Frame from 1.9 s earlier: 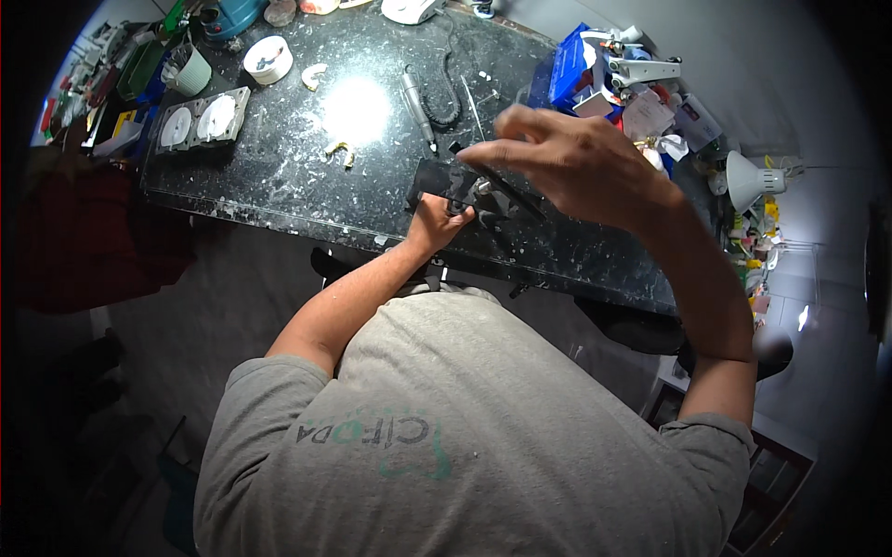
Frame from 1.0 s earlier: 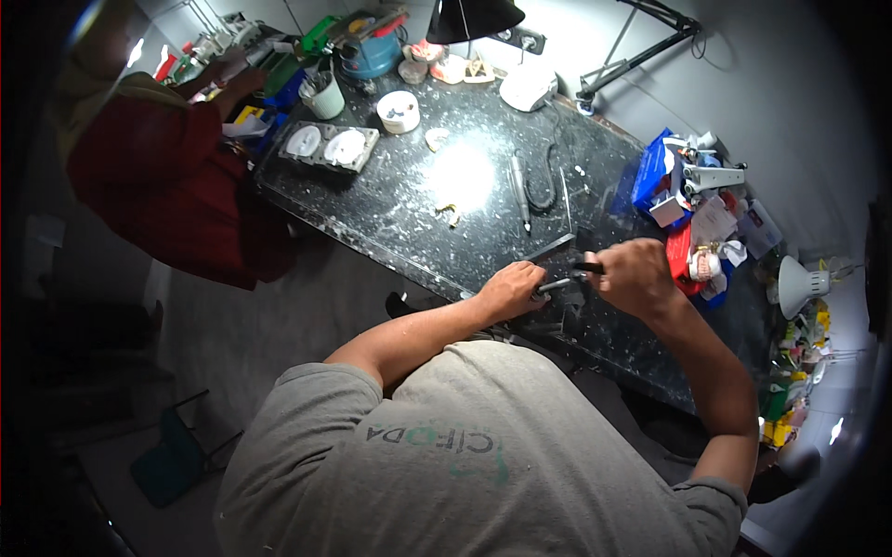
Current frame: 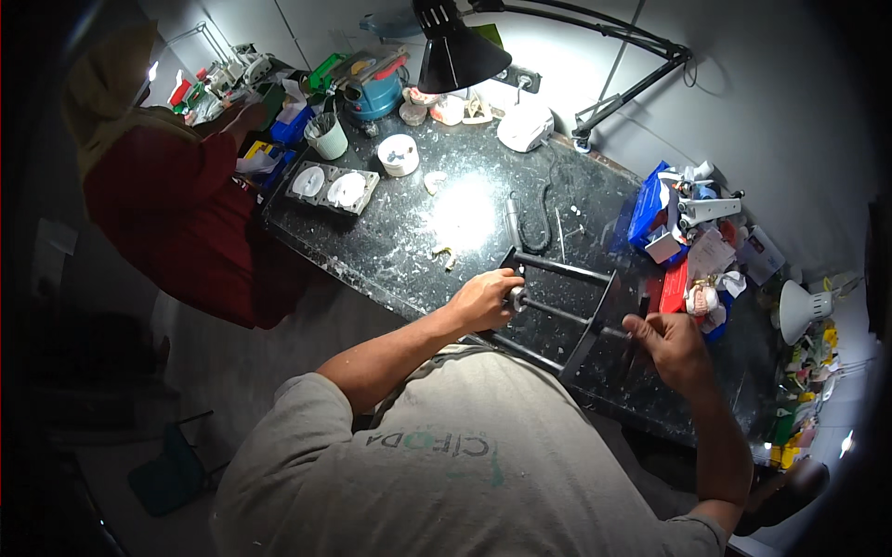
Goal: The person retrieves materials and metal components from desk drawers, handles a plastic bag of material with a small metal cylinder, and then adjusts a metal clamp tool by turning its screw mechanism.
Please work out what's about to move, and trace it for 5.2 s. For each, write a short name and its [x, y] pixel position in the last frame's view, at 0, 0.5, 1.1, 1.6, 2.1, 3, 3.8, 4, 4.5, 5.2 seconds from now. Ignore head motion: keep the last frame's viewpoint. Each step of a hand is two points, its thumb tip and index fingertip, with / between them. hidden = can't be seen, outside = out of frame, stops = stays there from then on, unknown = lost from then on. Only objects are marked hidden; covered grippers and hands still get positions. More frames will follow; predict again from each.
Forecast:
black metal screw clamp press: [560, 315] [552, 284] [539, 304] [547, 268] [557, 298] [568, 229] [573, 233] [564, 244] [569, 299] [539, 302]
left hand: [513, 313]/[523, 287] [512, 289]/[510, 276] [505, 307]/[495, 295] [508, 283]/[505, 274] [502, 305]/[523, 294] [528, 247]/[523, 244] [525, 263]/[529, 250] [531, 267]/[519, 265] [545, 334]/[541, 333] [512, 316]/[519, 315]
right hand: [627, 335]/[637, 342] [617, 315]/[630, 309] [625, 363]/[628, 308] [650, 317]/[638, 244] [637, 359]/[627, 275] [646, 215]/[646, 212] [635, 228]/[640, 214] [642, 200]/[642, 197] [631, 271]/[647, 231] [626, 349]/[621, 273]

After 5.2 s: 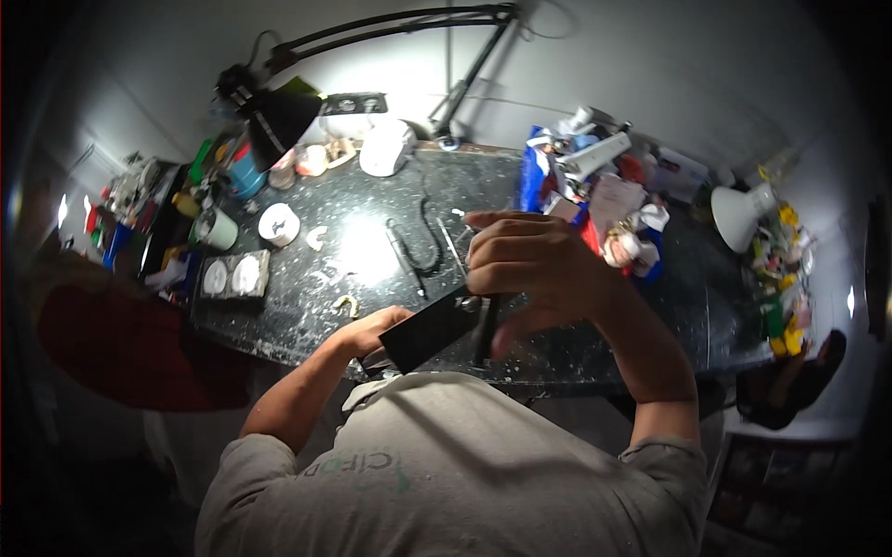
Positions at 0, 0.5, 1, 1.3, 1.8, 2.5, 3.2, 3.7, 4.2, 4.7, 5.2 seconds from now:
black metal screw clamp press: [425, 331] [437, 274] [422, 309] [430, 277] [455, 357] [477, 382] [415, 282] [431, 342] [425, 366] [421, 311] [415, 328]
left hand: [421, 345]/[431, 340] [408, 303]/[402, 297] [435, 368]/[435, 362] [421, 305]/[416, 303] [439, 385]/[447, 375] [447, 393]/[461, 378] [387, 298]/[381, 298] [442, 377]/[446, 367] [455, 395]/[452, 386] [421, 336]/[410, 342] [412, 347]/[399, 354]
right hand: [503, 365]/[472, 288] [490, 224]/[499, 236] [482, 323]/[455, 268] [440, 240]/[458, 216] [535, 372]/[484, 309] [531, 377]/[526, 348] [452, 238]/[483, 253] [502, 430]/[427, 342] [451, 369]/[438, 332] [427, 283]/[457, 260] [440, 302]/[452, 286]

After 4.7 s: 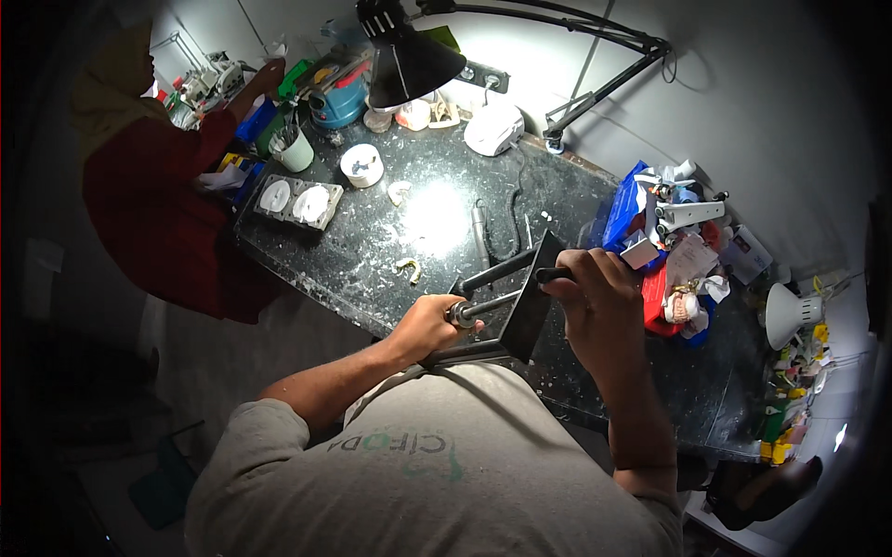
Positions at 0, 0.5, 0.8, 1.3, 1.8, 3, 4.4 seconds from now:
black metal screw clamp press: [499, 304] [482, 316] [459, 305] [465, 333] [484, 398] [485, 404] [488, 387]
left hand: [481, 325]/[466, 326] [465, 332]/[449, 334] [436, 320]/[422, 323] [467, 358]/[482, 346] [460, 391]/[478, 379] [459, 398]/[473, 385] [457, 385]/[468, 370]
right hand: [536, 283]/[564, 270] [527, 302]/[542, 290] [506, 271]/[521, 272] [563, 438]/[516, 352] [548, 465]/[533, 412] [517, 482]/[552, 397] [513, 476]/[525, 385]

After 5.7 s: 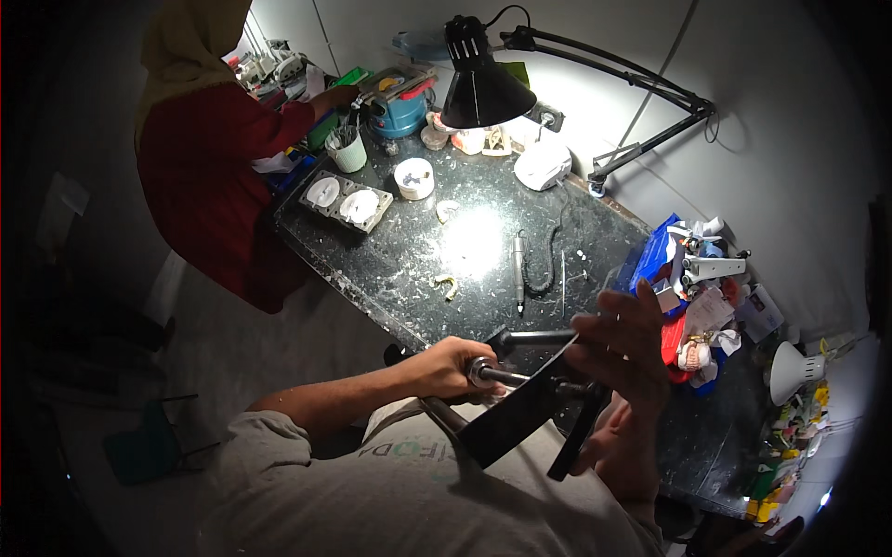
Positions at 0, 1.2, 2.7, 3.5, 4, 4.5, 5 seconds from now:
black metal screw clamp press: [524, 390] [508, 378] [489, 363] [488, 364] [497, 370] [508, 382] [504, 376]
left hand: [491, 387]/[492, 378] [497, 398]/[501, 386] [464, 376]/[452, 377] [452, 372]/[439, 365] [462, 376]/[449, 372] [478, 382]/[466, 381] [475, 381]/[474, 377]
right hand: [562, 479]/[566, 353] [565, 383]/[582, 327] [533, 317]/[549, 324] [573, 343]/[561, 365] [564, 374]/[552, 364] [571, 418]/[562, 372] [574, 374]/[555, 354]

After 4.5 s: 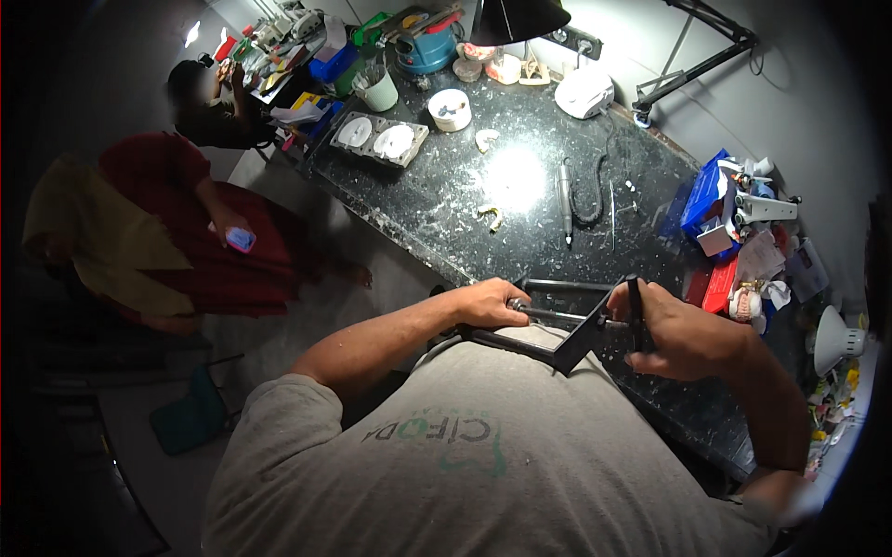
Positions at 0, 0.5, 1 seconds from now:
right hand: [624, 360]/[615, 308] [629, 309]/[610, 284] [618, 319]/[624, 304]

